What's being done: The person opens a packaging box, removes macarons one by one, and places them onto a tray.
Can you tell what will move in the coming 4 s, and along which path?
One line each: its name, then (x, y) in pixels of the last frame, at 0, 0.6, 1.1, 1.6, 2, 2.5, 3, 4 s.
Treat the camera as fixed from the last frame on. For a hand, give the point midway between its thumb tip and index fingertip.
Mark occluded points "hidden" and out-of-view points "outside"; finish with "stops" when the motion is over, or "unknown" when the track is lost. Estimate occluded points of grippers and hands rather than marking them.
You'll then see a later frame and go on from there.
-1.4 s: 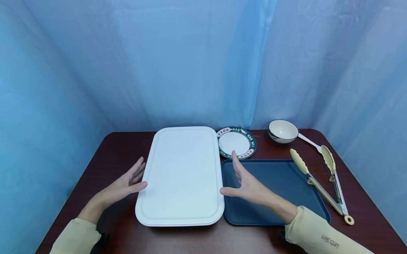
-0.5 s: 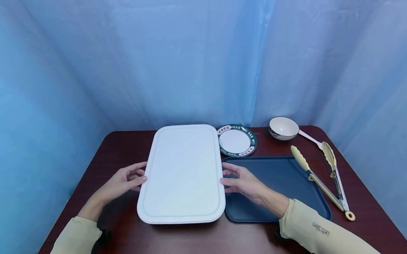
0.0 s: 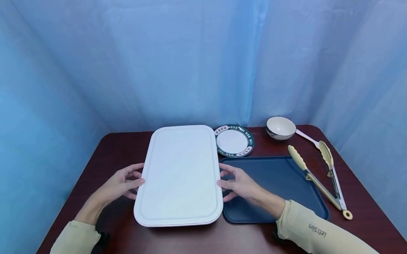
white plastic box lid: (181, 173) (181, 173) (181, 173) (180, 174) (180, 174) (180, 173) (180, 173) (151, 159)
left hand: (150, 173) (150, 173) (151, 173) (150, 173) (150, 173) (149, 173) (148, 174) (117, 163)
right hand: (220, 172) (220, 172) (219, 172) (219, 172) (219, 171) (218, 170) (220, 170) (199, 153)

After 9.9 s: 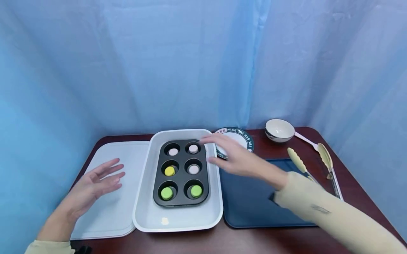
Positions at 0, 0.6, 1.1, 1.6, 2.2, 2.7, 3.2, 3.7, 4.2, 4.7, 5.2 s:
yellow-tipped metal tongs: (321, 179) (321, 179) (321, 179) (322, 181) (322, 181) (322, 181) (314, 168) (296, 160) (277, 158) (259, 155) (232, 144)
left hand: (124, 168) (143, 176) (147, 174) stops
right hand: (208, 151) (315, 168) (327, 179) (327, 176) (328, 178) (329, 178) (323, 171) (307, 165) (287, 161) (270, 158) (244, 146)

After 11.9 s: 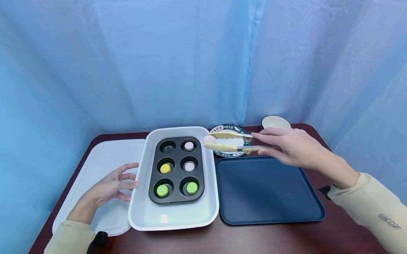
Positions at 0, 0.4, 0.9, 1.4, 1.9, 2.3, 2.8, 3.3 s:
yellow-tipped metal tongs: (245, 142) (260, 159) (261, 169) (260, 170) (259, 170) (259, 170) (257, 159) (222, 141)
pale pink macaron: (209, 140) (227, 156) (231, 165) (231, 166) (228, 167) stops
right hand: (259, 145) (273, 163) (271, 171) (270, 172) (271, 172) (271, 172) (268, 161) (235, 143)

